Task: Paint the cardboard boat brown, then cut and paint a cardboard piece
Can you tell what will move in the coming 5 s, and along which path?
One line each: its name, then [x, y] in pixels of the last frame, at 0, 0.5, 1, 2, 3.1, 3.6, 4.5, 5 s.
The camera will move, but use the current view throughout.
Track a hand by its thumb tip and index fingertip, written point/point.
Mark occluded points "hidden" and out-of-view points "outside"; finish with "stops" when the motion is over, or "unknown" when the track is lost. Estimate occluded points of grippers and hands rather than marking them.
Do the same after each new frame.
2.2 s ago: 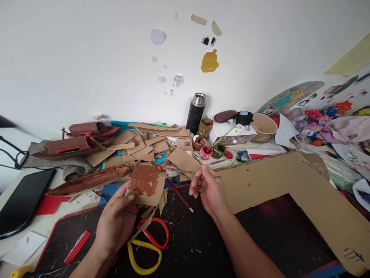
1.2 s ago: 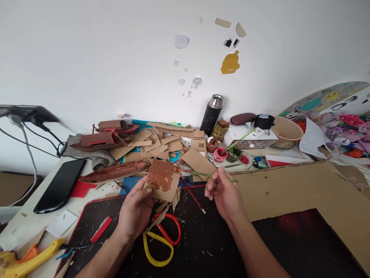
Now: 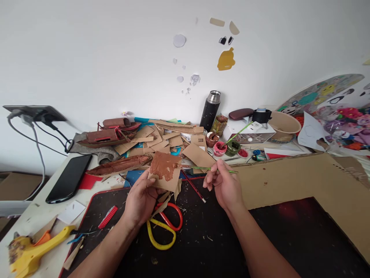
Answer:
thin green paintbrush: [207, 169] [207, 170] [202, 179] [199, 168] [193, 175] [199, 173] [202, 170] [203, 168]
right hand: [219, 159]/[212, 171] [220, 160]/[213, 172] [213, 167]/[207, 178] [207, 156]/[200, 166] [207, 160]/[203, 171] [209, 159]/[204, 170] [211, 157]/[206, 168] [213, 157]/[207, 167]

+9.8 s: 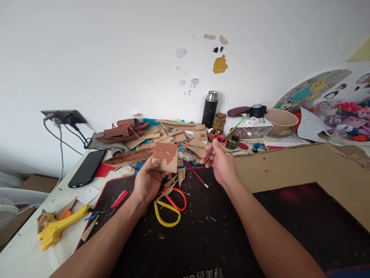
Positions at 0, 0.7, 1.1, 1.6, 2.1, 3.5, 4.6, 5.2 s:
thin green paintbrush: [203, 148] [200, 154] [204, 150] [203, 151] [200, 154] [197, 156] [200, 153] [203, 150]
right hand: [215, 136]/[208, 150] [208, 140]/[205, 155] [212, 137]/[207, 152] [212, 137]/[207, 152] [210, 139]/[204, 154] [205, 142]/[200, 157] [208, 141]/[202, 155] [212, 137]/[207, 151]

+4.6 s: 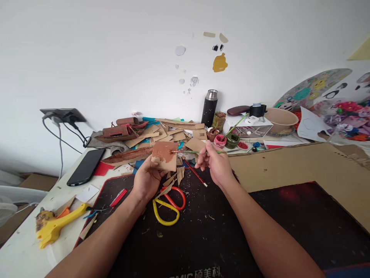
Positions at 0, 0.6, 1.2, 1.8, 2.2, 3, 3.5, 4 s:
thin green paintbrush: [199, 152] [202, 149] [202, 149] [200, 152] [194, 155] [192, 156] [197, 153] [201, 150]
left hand: [159, 164]/[158, 154] [158, 164]/[158, 152] [157, 164]/[156, 153] [156, 164]/[154, 155] [157, 164]/[155, 153] [162, 166]/[162, 151] [165, 168]/[164, 153] [165, 169]/[165, 153]

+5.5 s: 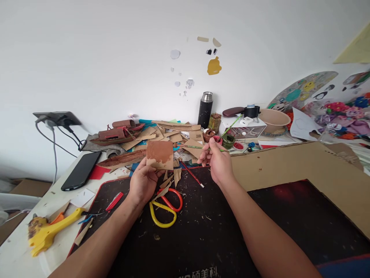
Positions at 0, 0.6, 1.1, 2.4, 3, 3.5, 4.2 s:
small square cardboard piece, partly painted brown: [160, 154] [167, 155] [168, 155] [173, 159] [173, 159] [173, 163] [170, 160]
thin green paintbrush: [202, 148] [190, 156] [193, 154] [189, 156] [190, 156] [193, 154] [190, 155]
left hand: [157, 169]/[155, 153] [165, 165]/[162, 154] [167, 164]/[162, 154] [169, 163]/[166, 160] [168, 162]/[167, 161] [168, 163]/[165, 165] [166, 161]/[161, 161]
right hand: [212, 135]/[205, 149] [198, 144]/[193, 158] stops

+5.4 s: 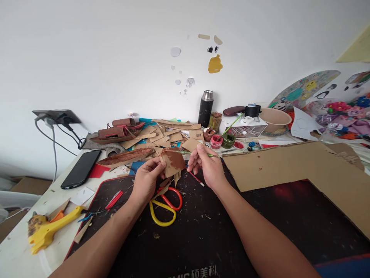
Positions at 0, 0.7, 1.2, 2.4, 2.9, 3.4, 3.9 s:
right hand: [198, 144]/[191, 158] [197, 144]/[191, 158] [199, 143]/[193, 156] [191, 147]/[187, 162] [195, 145]/[189, 159] [196, 144]/[190, 158] [197, 144]/[191, 157]

